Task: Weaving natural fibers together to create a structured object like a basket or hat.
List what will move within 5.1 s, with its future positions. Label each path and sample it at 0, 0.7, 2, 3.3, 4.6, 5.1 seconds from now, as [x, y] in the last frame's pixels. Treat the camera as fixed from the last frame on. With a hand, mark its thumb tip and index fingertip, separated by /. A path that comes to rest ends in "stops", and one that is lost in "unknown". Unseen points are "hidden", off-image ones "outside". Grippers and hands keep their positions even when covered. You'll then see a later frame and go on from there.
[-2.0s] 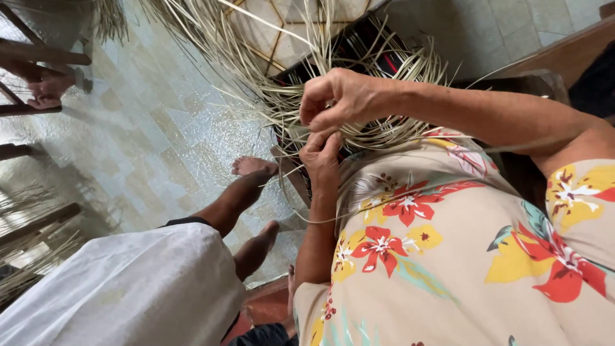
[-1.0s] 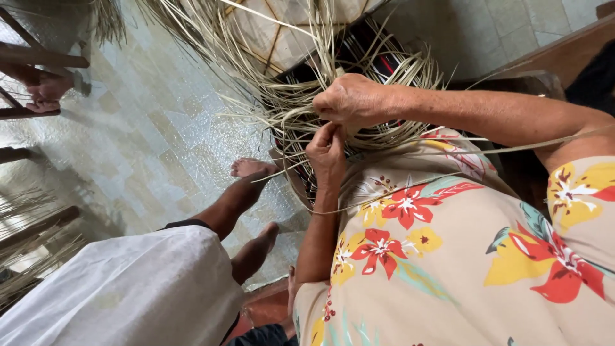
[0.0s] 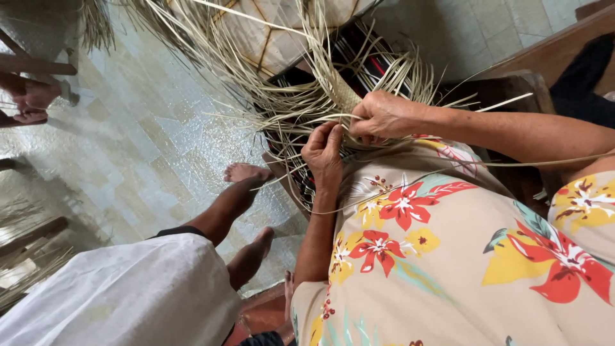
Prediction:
left hand: [338, 123]/[337, 121] [338, 124]/[340, 134] [346, 125]/[345, 129] [340, 120]/[343, 126] [341, 116]/[344, 116] [341, 119]/[342, 125]
right hand: [352, 130]/[357, 135] [333, 124]/[321, 120] [343, 127]/[341, 136] [358, 131]/[368, 138] [354, 142]/[355, 133] [361, 128]/[367, 125]

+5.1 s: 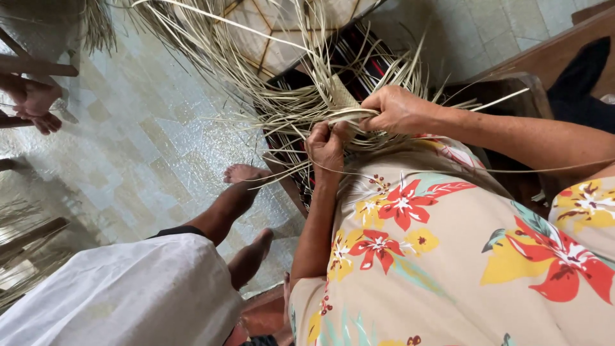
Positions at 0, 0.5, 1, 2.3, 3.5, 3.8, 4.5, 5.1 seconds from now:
woven straw piece with loose fiber strands: [345, 109] [343, 114] [346, 116] [349, 111] [334, 109] [334, 102] [327, 99] [339, 100]
left hand: [339, 121]/[340, 127] [341, 125]/[341, 131] [338, 123]/[339, 136] [335, 117]/[334, 118] [307, 139]/[306, 137] [336, 120]/[339, 125] [329, 113]/[325, 119] [327, 108]/[328, 114]
right hand: [359, 130]/[365, 127] [335, 129]/[323, 128] [339, 122]/[321, 113] [377, 140]/[376, 130] [348, 115]/[363, 125] [335, 137]/[354, 146] [325, 115]/[328, 115] [320, 163]/[323, 157]

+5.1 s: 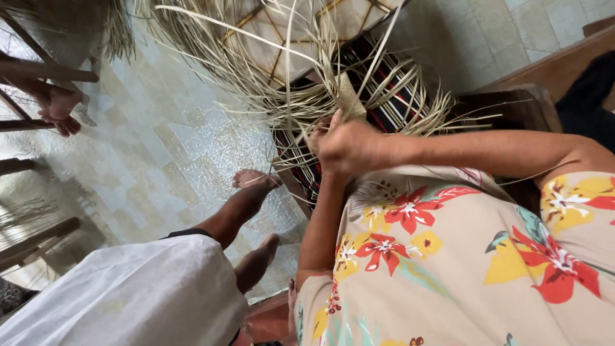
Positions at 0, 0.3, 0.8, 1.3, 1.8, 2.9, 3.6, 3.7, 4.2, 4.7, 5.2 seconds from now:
woven straw piece with loose fiber strands: [349, 106] [346, 103] [343, 102] [341, 105] [341, 110] [343, 111] [346, 119] [348, 118] [346, 104] [349, 108] [346, 114]
left hand: [337, 113]/[338, 119] [334, 133]/[334, 135] [333, 129]/[324, 124] [339, 138]/[335, 118] [329, 128]/[331, 132] [340, 132]/[339, 129] [333, 117]/[334, 117] [332, 119]/[335, 120] [339, 119]/[344, 118] [341, 121]/[341, 117] [342, 122]/[344, 127]
right hand: [329, 166]/[332, 160] [332, 155]/[319, 142] [341, 124]/[357, 136] [339, 134]/[344, 136] [339, 135]/[344, 136] [345, 124]/[352, 123] [330, 123]/[331, 118] [328, 121]/[329, 117] [350, 137]/[351, 135] [355, 129]/[360, 133] [333, 122]/[315, 126]

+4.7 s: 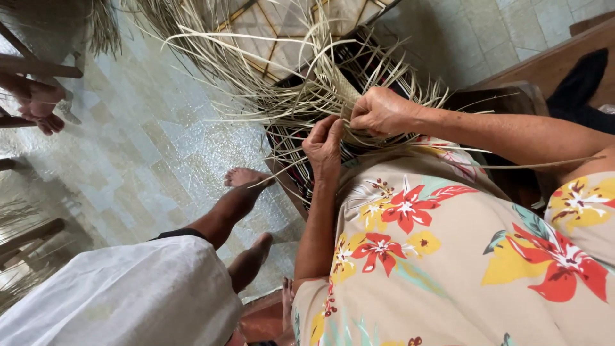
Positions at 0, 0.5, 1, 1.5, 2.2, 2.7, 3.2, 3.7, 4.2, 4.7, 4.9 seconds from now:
left hand: [337, 119]/[337, 115] [338, 120]/[340, 125] [333, 118]/[340, 128] [343, 118]/[345, 122] [334, 116]/[340, 129] [336, 117]/[341, 121] [347, 118]/[348, 125] [336, 116]/[341, 124] [340, 117]/[344, 126] [347, 115]/[350, 120] [346, 116]/[347, 118]
right hand: [351, 127]/[356, 132] [330, 120]/[312, 125] [349, 139]/[346, 134] [355, 125]/[355, 128] [333, 122]/[332, 120] [356, 130]/[366, 133] [351, 121]/[342, 129] [338, 120]/[338, 116] [362, 115]/[375, 123] [359, 120]/[366, 126] [346, 118]/[342, 127]

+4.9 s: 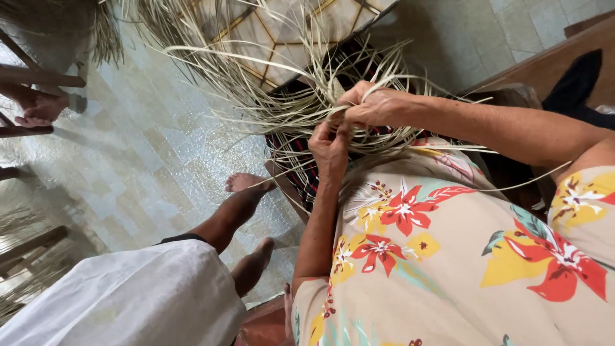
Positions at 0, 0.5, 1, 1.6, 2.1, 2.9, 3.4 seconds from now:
left hand: [343, 119]/[345, 121] [329, 120]/[335, 122] [332, 117]/[338, 128] [339, 118]/[334, 115] [256, 112]/[250, 105] [335, 177]/[338, 181] [288, 106]/[266, 119]
right hand: [344, 120]/[339, 130] [335, 114]/[321, 114] [346, 122]/[340, 121] [356, 154]/[362, 142] [395, 132]/[393, 134] [340, 149]/[370, 138] [354, 168]/[369, 163]

